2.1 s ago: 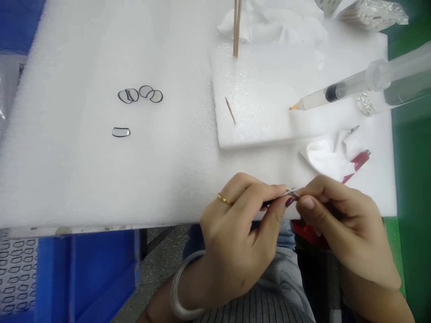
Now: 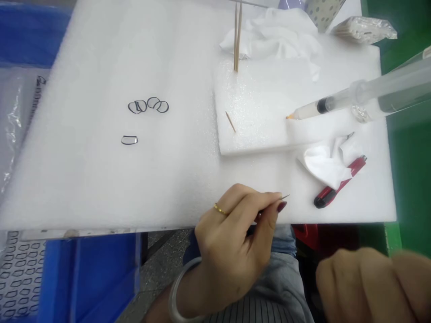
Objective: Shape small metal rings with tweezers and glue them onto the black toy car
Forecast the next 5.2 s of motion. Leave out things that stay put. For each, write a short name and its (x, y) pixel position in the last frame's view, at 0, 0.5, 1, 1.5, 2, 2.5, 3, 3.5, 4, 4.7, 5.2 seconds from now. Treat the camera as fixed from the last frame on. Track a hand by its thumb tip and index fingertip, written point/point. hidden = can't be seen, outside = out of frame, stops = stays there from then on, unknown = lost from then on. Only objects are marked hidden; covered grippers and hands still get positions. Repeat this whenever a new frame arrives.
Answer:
black tweezers with yellow mark: (259, 215) (257, 221) (284, 242) (323, 242) hidden hidden hidden (291, 294) (288, 284) (292, 251) (285, 243)
dark pointed tweezers: hidden hidden hidden (427, 271) (384, 251) (362, 252) (354, 248) (347, 247) (347, 237) (353, 231) (329, 227)
left hand: (272, 197)/(283, 201) (271, 202)/(286, 210) (299, 222)/(318, 236) (326, 222)/(356, 237) (354, 216)/(328, 223) (299, 212)/(290, 228) (295, 206)/(289, 223) (299, 206)/(292, 224) (301, 204)/(288, 228) (327, 227)/(311, 235) (303, 226)/(349, 230)

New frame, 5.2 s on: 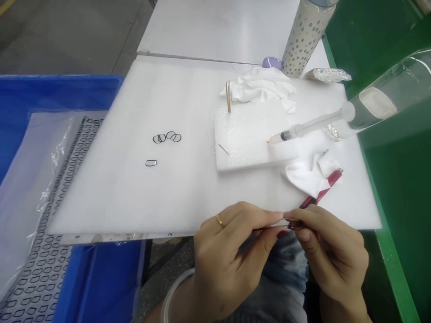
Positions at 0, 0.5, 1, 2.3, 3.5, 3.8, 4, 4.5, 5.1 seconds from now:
black tweezers with yellow mark: (258, 232) (259, 236) (256, 247) (259, 251) hidden hidden hidden hidden (260, 239)
dark pointed tweezers: (300, 225) (298, 227) (298, 228) (298, 229) (294, 234) (293, 234) (294, 233) (293, 233) (314, 220)
left hand: (275, 223)/(295, 218) (283, 226)/(298, 223) (280, 225)/(290, 225) (278, 226)/(291, 229) (280, 228)/(292, 232) (279, 228)/(292, 231) (279, 228)/(292, 232) (274, 228)/(286, 233) (271, 221)/(282, 223)
right hand: (296, 232)/(286, 218) (292, 231)/(283, 223) (291, 230)/(284, 226) (294, 231)/(285, 227) (293, 235)/(283, 231) (294, 233)/(282, 229) (293, 233)/(283, 230) (292, 236)/(285, 226) (305, 226)/(299, 208)

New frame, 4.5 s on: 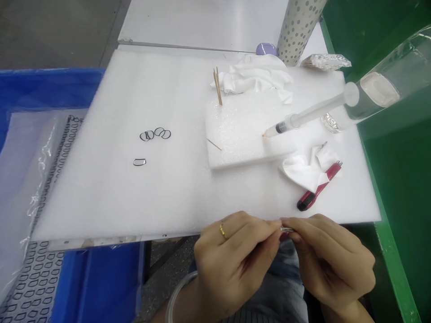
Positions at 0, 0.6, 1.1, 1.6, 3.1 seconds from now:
black tweezers with yellow mark: hidden (255, 239) (255, 241) (257, 240) (231, 209)
dark pointed tweezers: (290, 231) (313, 217) (304, 219) (297, 231) hidden
left hand: (271, 227)/(283, 232) (267, 220)/(278, 221) (266, 221)/(278, 221) (264, 219)/(275, 218) (248, 197)/(250, 195)
right hand: (290, 233)/(281, 224) (303, 223)/(296, 205) (302, 224)/(290, 209) (293, 230)/(291, 222) (287, 176)/(284, 175)

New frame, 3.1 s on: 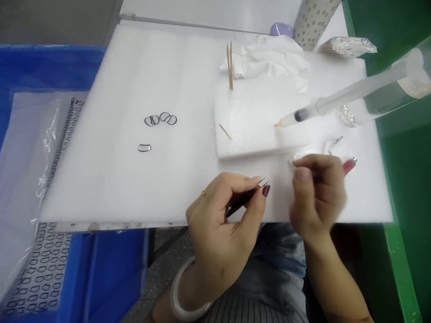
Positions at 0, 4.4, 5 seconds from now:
black tweezers with yellow mark: (241, 201) (231, 181) (229, 180)
left hand: (258, 190)/(262, 188) (243, 177)/(252, 177) (245, 176)/(249, 174)

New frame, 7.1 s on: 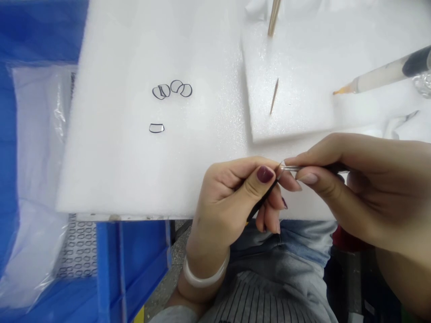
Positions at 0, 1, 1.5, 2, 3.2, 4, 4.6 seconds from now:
black tweezers with yellow mark: (261, 201) (262, 203) (261, 203) (263, 202) (258, 209) (267, 202) (265, 200)
dark pointed tweezers: (327, 169) (327, 170) (324, 170) (326, 158) (321, 171) (349, 174) (344, 169)
left hand: (273, 160)/(294, 184) (271, 160)/(295, 187) (273, 161)/(292, 189) (273, 158)/(296, 187) (283, 160)/(291, 191) (296, 185)/(306, 177) (295, 189)/(320, 175)
right hand: (293, 165)/(309, 183) (295, 165)/(304, 193) (297, 160)/(306, 189) (311, 151)/(312, 174) (293, 169)/(302, 191) (325, 168)/(324, 173) (308, 176)/(317, 190)

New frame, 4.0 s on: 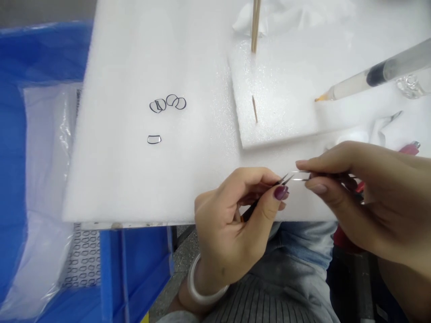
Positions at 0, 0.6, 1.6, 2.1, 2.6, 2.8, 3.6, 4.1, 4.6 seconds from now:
dark pointed tweezers: (329, 176) (323, 172) (317, 174) (304, 175) (301, 174) (301, 175) (310, 177) (306, 179) (300, 182)
left hand: (283, 188)/(289, 180) (282, 191)/(300, 178) (279, 192)/(298, 176) (281, 191)/(294, 176) (279, 190)/(291, 177) (278, 190)/(290, 177) (271, 190)/(290, 188) (276, 189)/(283, 193) (276, 190)/(286, 196)
right hand: (307, 171)/(307, 176) (292, 179)/(300, 192) (291, 171)/(300, 194) (292, 166)/(296, 178) (290, 165)/(290, 183) (288, 172)/(295, 183) (290, 179)/(294, 192) (290, 178)/(299, 197) (290, 177)/(295, 198)

